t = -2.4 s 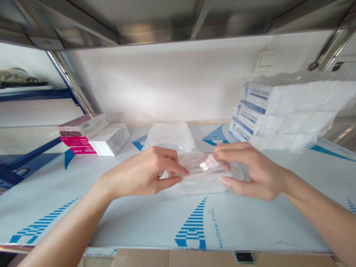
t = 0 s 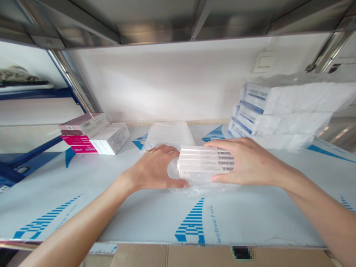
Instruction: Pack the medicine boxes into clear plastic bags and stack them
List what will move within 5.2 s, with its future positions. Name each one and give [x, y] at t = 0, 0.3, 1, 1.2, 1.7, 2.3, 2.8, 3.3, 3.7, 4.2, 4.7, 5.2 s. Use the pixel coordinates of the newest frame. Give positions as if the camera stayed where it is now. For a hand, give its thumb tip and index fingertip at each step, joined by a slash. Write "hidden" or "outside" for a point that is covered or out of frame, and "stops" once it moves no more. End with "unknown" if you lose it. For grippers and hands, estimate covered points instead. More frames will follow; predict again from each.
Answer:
bunch of white and blue medicine boxes: [206, 162] [205, 151] [195, 117] [193, 108] [134, 135] [128, 141] [123, 140] [128, 138] stops
clear plastic bag: [199, 182] [201, 180] [207, 172] [192, 179] [192, 179] [192, 179] [192, 179] [192, 179] [223, 174] [225, 184] [204, 196] [208, 176]
right hand: [213, 177]/[204, 149] [213, 162]/[209, 139] unknown

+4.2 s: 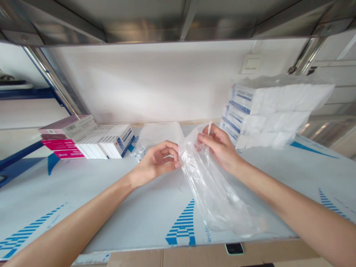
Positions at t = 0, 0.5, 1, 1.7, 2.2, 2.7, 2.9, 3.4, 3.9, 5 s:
clear plastic bag: [211, 185] [191, 198] [196, 177] [195, 180] [185, 165] [184, 151] [181, 150] [183, 149] [192, 148] [183, 183]
left hand: [182, 164]/[180, 154] [166, 146]/[165, 148] [171, 151]/[173, 150] [167, 155]/[162, 159] [169, 144]/[165, 139] [177, 169]/[171, 127] [173, 154]/[172, 139] [160, 144]/[155, 140] [163, 148]/[161, 142] [157, 154]/[163, 133]
right hand: [197, 135]/[208, 138] [198, 140]/[200, 146] [228, 124]/[233, 128] [220, 131]/[228, 135] [198, 151]/[204, 154] [198, 140]/[205, 139] [195, 151]/[197, 139] [205, 164]/[191, 135] [226, 146]/[214, 129] [201, 155]/[193, 136]

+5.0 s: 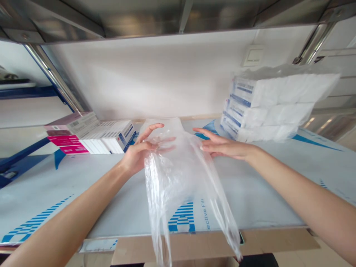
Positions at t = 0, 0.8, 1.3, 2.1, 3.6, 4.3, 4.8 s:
clear plastic bag: [182, 174] [187, 158] [186, 148] [160, 133] stops
left hand: [157, 147]/[163, 128] [163, 135]/[159, 135] [165, 136]/[163, 133] [147, 125]/[148, 122] [198, 131]/[202, 130] [220, 150]/[223, 147] [219, 152]/[222, 148]
right hand: [200, 149]/[193, 130] [208, 139]/[202, 122] [207, 140]/[200, 126] [172, 125]/[173, 118] [198, 129]/[193, 129] [245, 100]/[273, 70] [246, 94]/[268, 69]

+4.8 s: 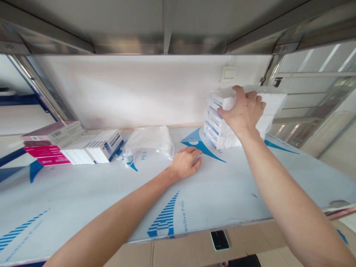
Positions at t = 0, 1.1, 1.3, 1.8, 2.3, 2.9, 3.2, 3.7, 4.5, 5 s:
bunch of white and blue medicine boxes: [226, 102] [176, 166] [176, 168] [175, 168] [175, 168] [175, 168] [177, 165] [174, 167] [191, 145] [190, 109]
clear plastic bag: [226, 99] [176, 165] [176, 166] [174, 167] [177, 165] [176, 173] [182, 174] [177, 181] [184, 171] [189, 164]
left hand: [200, 158]/[203, 155] [163, 180]/[172, 158] [168, 183]/[176, 160] [160, 167]/[158, 166] [161, 172]/[159, 170] [158, 171]/[160, 158] [166, 177]/[170, 153] [174, 181]/[174, 154] [165, 167]/[161, 160] [164, 165]/[163, 162]
right hand: [220, 108]/[234, 89] [196, 178]/[179, 145] [187, 157]/[177, 147] [186, 157]/[176, 159] [191, 165]/[181, 156] [187, 159]/[180, 163] [195, 175]/[187, 156] [180, 184]/[175, 160] [193, 140]/[192, 122] [199, 101]/[189, 108]

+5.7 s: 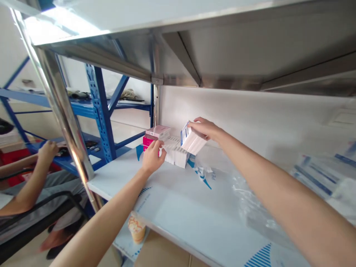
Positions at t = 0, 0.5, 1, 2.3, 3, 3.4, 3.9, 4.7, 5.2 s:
bunch of white and blue medicine boxes: [193, 138] [169, 139] [167, 140] [175, 137] stops
clear plastic bag: [260, 208] [260, 208] [260, 208] [314, 233] [288, 246] [314, 256] [321, 243] [262, 194] [275, 186]
left hand: [163, 149]/[165, 145] [160, 152]/[160, 139] [162, 152]/[163, 136] [253, 166]/[249, 170] [259, 181]/[252, 181] [263, 195]/[252, 199] [251, 180]/[240, 185] [240, 165]/[226, 151] [252, 192]/[244, 159]
right hand: [188, 125]/[193, 122] [164, 127]/[173, 126] unknown

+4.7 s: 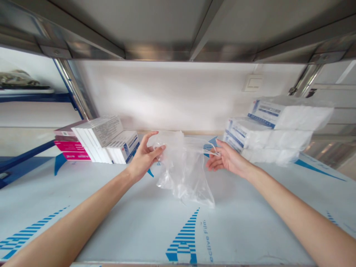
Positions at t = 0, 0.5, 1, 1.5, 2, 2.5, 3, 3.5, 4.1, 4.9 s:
clear plastic bag: [185, 171] [199, 157] [197, 156] [187, 153] [191, 157] [187, 186] [198, 179] [197, 175] [172, 142] [172, 148]
left hand: [169, 146]/[160, 134] [179, 171]/[174, 138] [179, 160]/[176, 154] [160, 151]/[155, 150] [159, 147]/[165, 149] [176, 162]/[168, 147] [174, 157]/[169, 145] [172, 152]/[166, 141] [161, 133]/[162, 124] [159, 144]/[157, 139]
right hand: [213, 141]/[210, 155] [208, 148]/[209, 150] [204, 155]/[198, 145] [206, 154]/[209, 155] [218, 140]/[218, 139] [203, 159]/[198, 142] [209, 145]/[206, 139] [211, 148]/[214, 137] [195, 136]/[192, 125] [183, 139]/[178, 131]

